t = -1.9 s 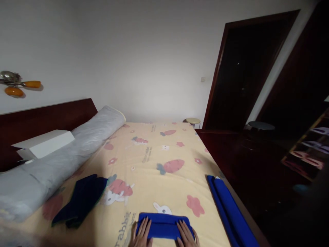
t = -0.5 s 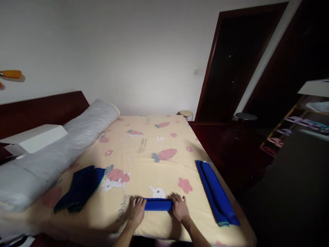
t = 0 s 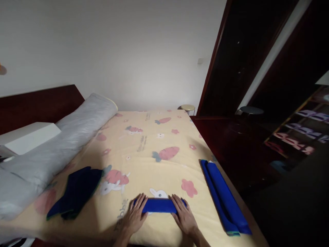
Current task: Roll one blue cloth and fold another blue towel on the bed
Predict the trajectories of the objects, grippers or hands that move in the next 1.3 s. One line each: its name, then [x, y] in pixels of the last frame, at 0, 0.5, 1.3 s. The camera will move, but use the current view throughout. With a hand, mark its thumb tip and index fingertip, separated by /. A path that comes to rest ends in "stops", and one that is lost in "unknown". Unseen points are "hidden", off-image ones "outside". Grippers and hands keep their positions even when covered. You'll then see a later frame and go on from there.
small blue cloth: [159, 205] [158, 204] [204, 241]
left hand: [146, 211]/[149, 196] [135, 210]/[143, 198] unknown
right hand: [172, 211]/[170, 196] [180, 212]/[173, 198] [222, 238]/[211, 221]

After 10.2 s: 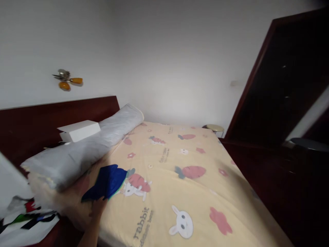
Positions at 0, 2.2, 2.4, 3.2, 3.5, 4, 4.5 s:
blue towel with green trim: hidden hidden [114, 166] [211, 234] outside outside outside

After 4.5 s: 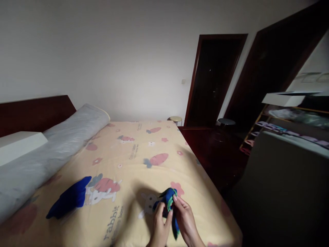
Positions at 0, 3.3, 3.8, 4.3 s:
blue towel with green trim: [169, 207] [158, 180] [157, 174] [152, 151]
right hand: [174, 198]/[170, 199] [207, 172]/[210, 174] [194, 155]/[194, 156] [195, 143]/[195, 144]

